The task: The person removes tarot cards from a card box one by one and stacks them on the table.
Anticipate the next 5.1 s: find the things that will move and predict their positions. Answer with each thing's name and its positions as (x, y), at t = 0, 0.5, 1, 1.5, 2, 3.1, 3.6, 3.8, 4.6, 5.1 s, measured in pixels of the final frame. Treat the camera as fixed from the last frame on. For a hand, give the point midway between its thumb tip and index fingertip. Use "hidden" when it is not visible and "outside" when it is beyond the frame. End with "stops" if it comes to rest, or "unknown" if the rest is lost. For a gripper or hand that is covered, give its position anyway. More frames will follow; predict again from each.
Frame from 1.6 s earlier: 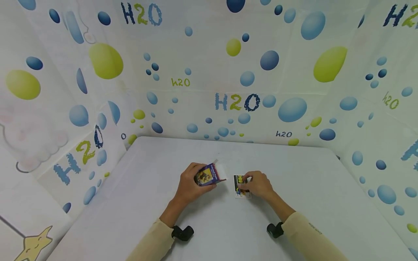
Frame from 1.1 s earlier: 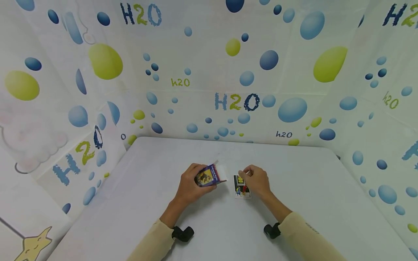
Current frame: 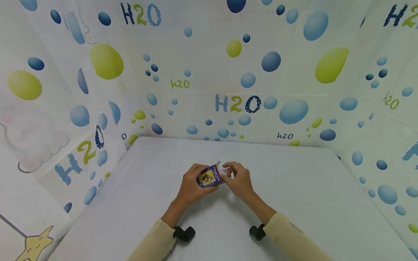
right hand: (216, 171) (215, 173) (216, 175) (216, 176) (216, 173) (224, 168) (226, 168) (226, 169) (229, 171) (230, 172)

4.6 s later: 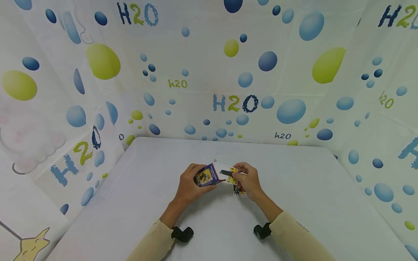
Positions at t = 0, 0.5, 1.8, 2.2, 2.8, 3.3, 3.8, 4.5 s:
tarot card with dark figure on yellow ground: (227, 173) (227, 173) (229, 177) (230, 178) (236, 174) (241, 176) (241, 181) (240, 185)
right hand: (227, 171) (228, 171) (228, 176) (229, 178) (234, 177) (239, 178) (237, 181) (236, 184)

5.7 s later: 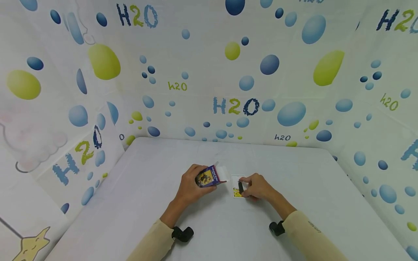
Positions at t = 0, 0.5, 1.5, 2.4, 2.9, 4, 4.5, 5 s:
right hand: (235, 188) (235, 186) (220, 170) (215, 176) (216, 177) (217, 172) (218, 172) (223, 170)

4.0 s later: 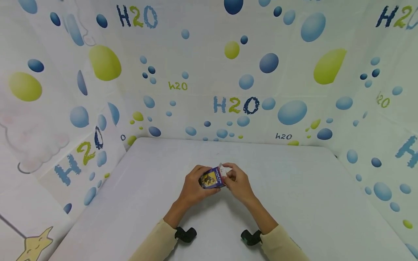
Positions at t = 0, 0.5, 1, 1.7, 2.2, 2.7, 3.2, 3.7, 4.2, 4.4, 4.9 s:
right hand: (217, 171) (218, 171) (223, 170) (227, 168) (231, 167) (234, 166) (234, 168) (233, 169) (231, 170) (228, 171) (224, 173)

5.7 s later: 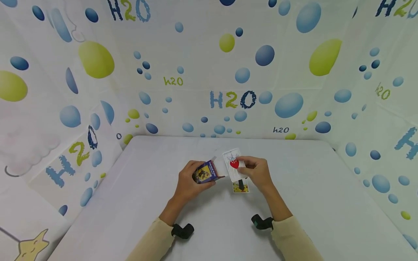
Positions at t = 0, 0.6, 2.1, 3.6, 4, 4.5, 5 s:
tarot card with red heart: (234, 165) (241, 169) (239, 180) (236, 182) (237, 188) stops
right hand: (232, 163) (237, 169) (235, 179) (235, 178) (241, 169) (235, 161) (218, 169)

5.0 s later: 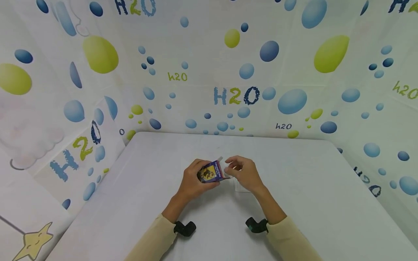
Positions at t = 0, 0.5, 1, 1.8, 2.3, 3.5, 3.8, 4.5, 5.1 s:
right hand: (220, 166) (217, 170) (218, 170) (222, 163) (226, 162) (233, 166) (233, 167) (230, 169) (226, 171)

